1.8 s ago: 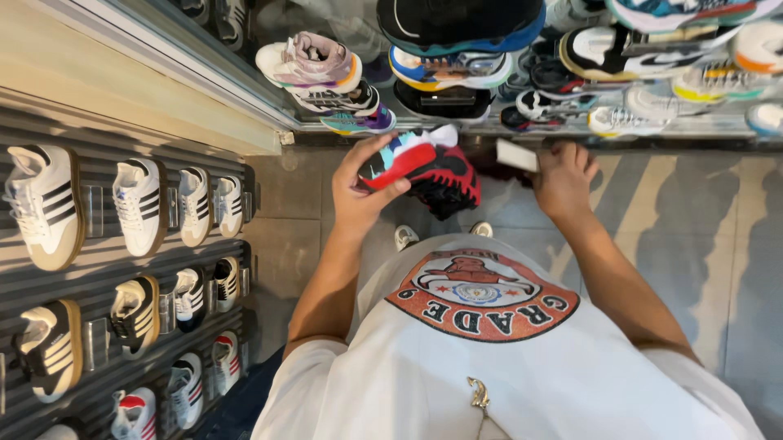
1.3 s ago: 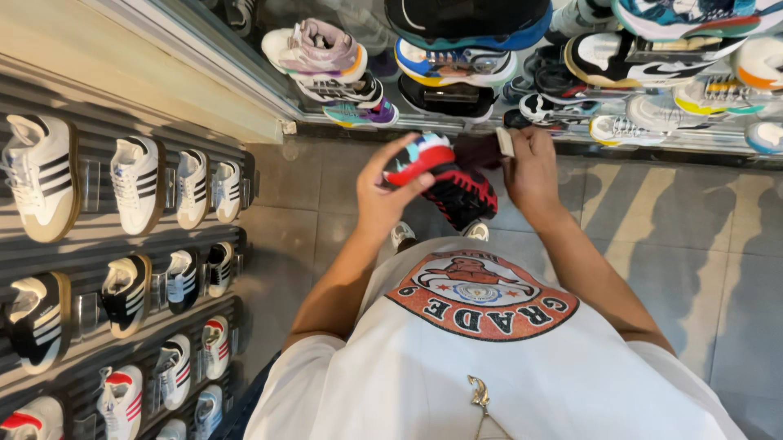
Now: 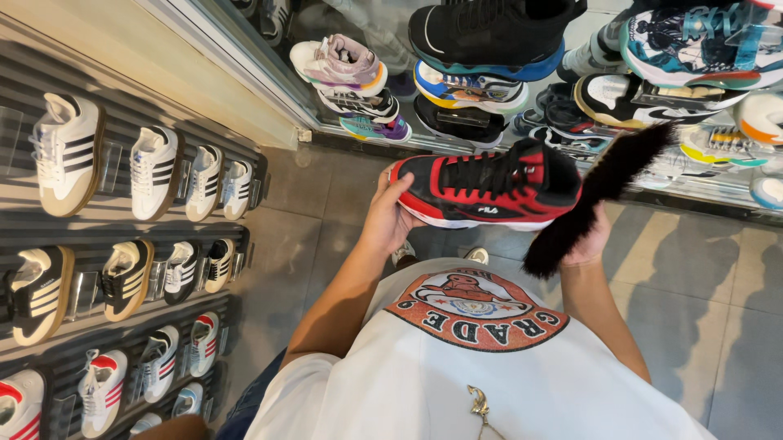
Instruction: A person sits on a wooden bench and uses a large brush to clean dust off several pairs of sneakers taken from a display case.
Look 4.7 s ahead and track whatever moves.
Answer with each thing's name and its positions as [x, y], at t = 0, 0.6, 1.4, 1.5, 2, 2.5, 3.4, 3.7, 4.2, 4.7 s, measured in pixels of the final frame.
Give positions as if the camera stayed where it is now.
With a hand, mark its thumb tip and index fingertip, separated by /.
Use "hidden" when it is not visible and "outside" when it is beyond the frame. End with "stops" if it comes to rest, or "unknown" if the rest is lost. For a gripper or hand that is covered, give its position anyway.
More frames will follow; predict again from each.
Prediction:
red and black Fila sneaker: [485, 189] [487, 186] [432, 168] [432, 169] [439, 160] [443, 187] [432, 179] [434, 180] [433, 176] [445, 179]
white-handled brush with dark bristles: [597, 198] [610, 152] [456, 207] [447, 215] [457, 206] [489, 165] [496, 180] [487, 174] [461, 196] [547, 156]
left hand: [414, 186]/[404, 174] [455, 250]/[469, 194] [427, 175]/[467, 186] [434, 175]/[471, 188] [426, 178]/[468, 194] [420, 188]/[452, 229] [420, 184]/[443, 200] [426, 184]/[450, 202] stops
right hand: [597, 201]/[574, 185] [608, 170]/[575, 149] [462, 217]/[439, 202] [456, 233]/[421, 222] [453, 242]/[437, 223] [512, 182]/[508, 153] [484, 214]/[467, 207] [481, 208]/[464, 200] [442, 233]/[446, 224] [542, 162]/[539, 167]

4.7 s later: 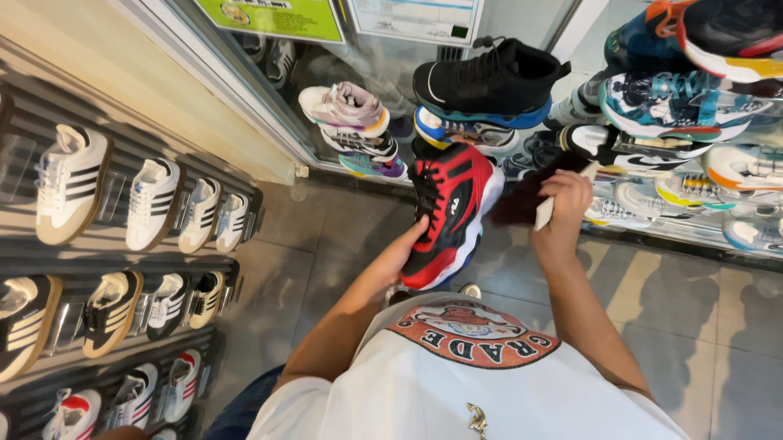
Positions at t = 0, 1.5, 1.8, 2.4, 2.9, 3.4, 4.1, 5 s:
red and black Fila sneaker: [450, 214] [443, 211] [441, 205] [438, 204] [444, 209] [423, 185] [454, 216] [457, 230]
white-handled brush with dark bristles: [544, 196] [481, 238] [463, 252] [483, 233] [504, 219] [462, 245] [550, 204] [556, 208]
left hand: [436, 217]/[453, 234] [437, 231]/[440, 227] [435, 230]/[438, 228] [432, 231]/[435, 227] [434, 244]/[434, 227] [416, 212]/[419, 207] [439, 250]/[443, 227] [442, 275]/[440, 236]
right hand: [540, 201]/[537, 206] [485, 265]/[491, 211] [475, 286]/[470, 235] [490, 262]/[496, 211] [510, 242]/[525, 195] [479, 275]/[472, 234] [545, 221]/[573, 176] [549, 228]/[571, 180]

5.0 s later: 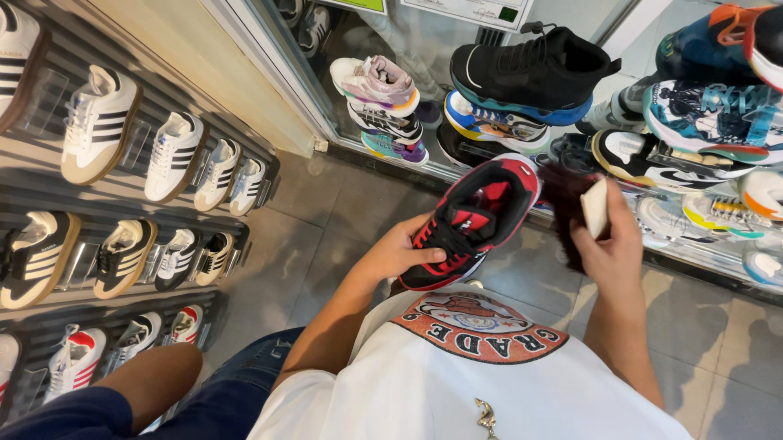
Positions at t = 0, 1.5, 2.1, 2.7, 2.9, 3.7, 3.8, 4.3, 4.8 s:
red and black Fila sneaker: [472, 220] [453, 197] [451, 200] [456, 194] [480, 222] [471, 230] [471, 227] [473, 235] [471, 234]
white-handled brush with dark bristles: [577, 210] [505, 229] [516, 230] [546, 226] [578, 218] [556, 222] [560, 223] [555, 221] [548, 215]
left hand: [452, 264]/[454, 224] [436, 236]/[435, 214] [446, 245]/[438, 204] [442, 261]/[428, 196] [443, 267]/[436, 203] [434, 268]/[427, 207] stops
right hand: [567, 230]/[598, 183] [512, 260]/[523, 229] [510, 259]/[530, 210] [545, 227]/[562, 186] [569, 237]/[616, 197] [556, 246]/[584, 217] [561, 245]/[591, 216] [558, 242]/[588, 213] [553, 238]/[577, 207]

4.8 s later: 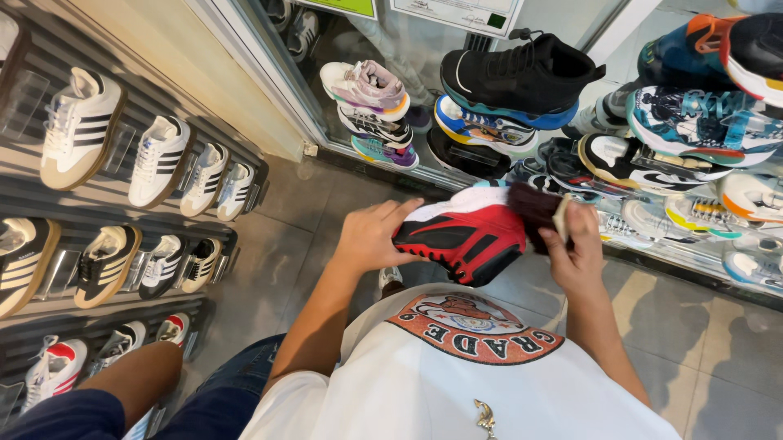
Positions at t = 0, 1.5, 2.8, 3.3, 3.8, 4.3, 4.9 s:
white-handled brush with dark bristles: [541, 215] [561, 221] [555, 228] [545, 265] [537, 263] [555, 261] [501, 213]
left hand: [431, 265]/[424, 208] [432, 258]/[433, 198] [428, 251]/[424, 194] [437, 271]/[441, 214] [408, 201]/[412, 182] [437, 226]/[427, 192] [450, 254]/[440, 205]
right hand: [545, 237]/[569, 207] [562, 242]/[596, 212] [562, 235]/[588, 198] [564, 246]/[523, 213] [548, 227]/[519, 223] [576, 229]/[543, 218] [521, 227]/[520, 192]

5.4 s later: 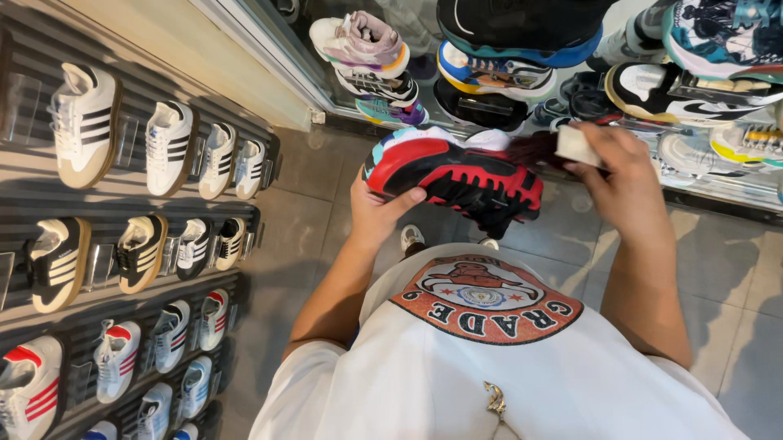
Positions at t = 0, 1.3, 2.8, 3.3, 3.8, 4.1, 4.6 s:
red and black Fila sneaker: [458, 177] [420, 152] [412, 187] [415, 182] [417, 182] [421, 183] [430, 185]
white-handled brush with dark bristles: [557, 147] [581, 188] [467, 151] [467, 153] [467, 155] [483, 150] [481, 152]
left hand: [425, 197]/[409, 164] [364, 173]/[356, 151] [393, 192]/[382, 201] [399, 189]/[392, 183] [404, 184]/[390, 175] [408, 179]/[396, 169] [412, 180]/[406, 172]
right hand: [571, 168]/[573, 131] [600, 184]/[591, 165] [477, 168]/[475, 152] [494, 143]/[496, 127] [484, 173]/[482, 157] [484, 144]/[490, 146] [480, 149]/[491, 147]

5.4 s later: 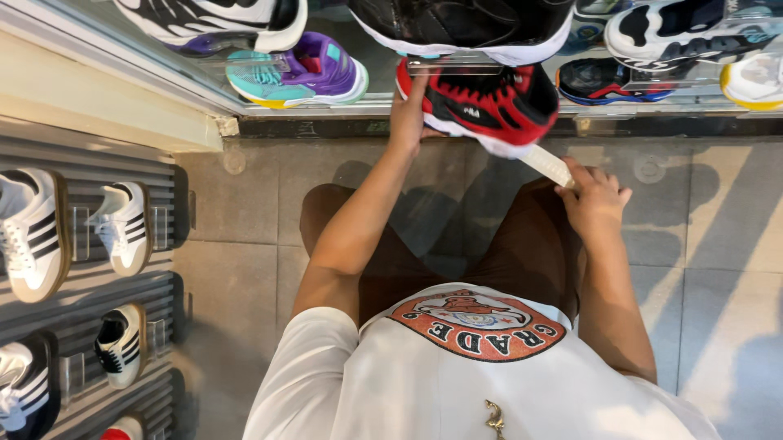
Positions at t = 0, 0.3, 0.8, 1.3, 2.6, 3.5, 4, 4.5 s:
red and black Fila sneaker: [477, 104] [467, 85] [454, 81] [451, 78] [444, 66] [444, 66] hidden hidden
white-handled brush with dark bristles: [538, 161] [537, 154] [457, 151] [442, 159] [377, 192] [263, 166] outside outside
left hand: [427, 79]/[423, 83] [416, 63]/[410, 66] [406, 50]/[403, 79] [400, 49]/[400, 81] [298, 141]/[293, 138] outside outside unknown
right hand: [561, 195]/[564, 165] [562, 195]/[568, 166] [501, 167]/[484, 148] [467, 169]/[449, 150] [394, 225]/[411, 205] [305, 215]/[328, 159] outside outside

